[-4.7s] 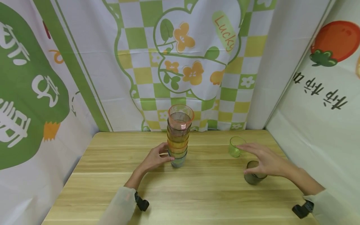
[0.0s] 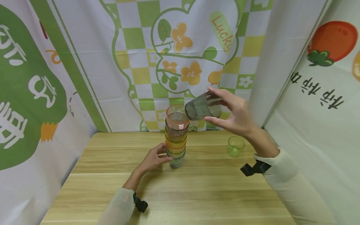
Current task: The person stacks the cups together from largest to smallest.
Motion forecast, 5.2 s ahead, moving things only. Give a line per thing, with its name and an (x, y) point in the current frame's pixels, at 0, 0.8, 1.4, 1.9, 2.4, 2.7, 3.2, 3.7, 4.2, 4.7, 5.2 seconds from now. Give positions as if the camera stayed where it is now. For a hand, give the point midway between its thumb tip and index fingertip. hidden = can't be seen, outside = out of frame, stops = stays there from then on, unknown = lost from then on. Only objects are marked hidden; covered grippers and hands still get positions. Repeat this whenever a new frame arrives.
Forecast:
smoky gray translucent cup: (202, 107) (185, 106) (181, 113) (180, 115) (178, 118) stops
right hand: (208, 104) (186, 104) (180, 110) (178, 112) (181, 113) (188, 114) (203, 119) (217, 127) (224, 134) (229, 139) (232, 142)

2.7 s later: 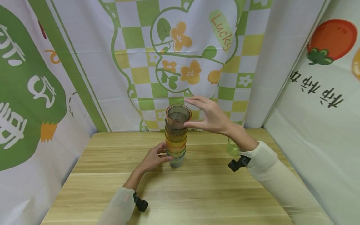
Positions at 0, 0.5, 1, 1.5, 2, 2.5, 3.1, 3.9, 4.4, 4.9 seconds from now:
light green translucent cup: (233, 148) (233, 148) (233, 148) (233, 148) (233, 148) (233, 148) (234, 145) (236, 140) (234, 133) (235, 125)
right hand: (187, 113) (203, 118) (217, 127) (224, 133) (229, 138) (232, 141) (234, 142) (233, 137) (231, 132) (226, 126)

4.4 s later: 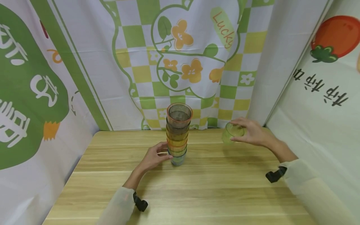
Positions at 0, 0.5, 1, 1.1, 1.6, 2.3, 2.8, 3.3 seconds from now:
light green translucent cup: (233, 133) (230, 125) (223, 119) (222, 117) (216, 110) (201, 100) (188, 102) (182, 108)
right hand: (232, 131) (228, 125) (224, 117) (223, 115) (215, 108) (200, 98) (188, 100) (181, 107)

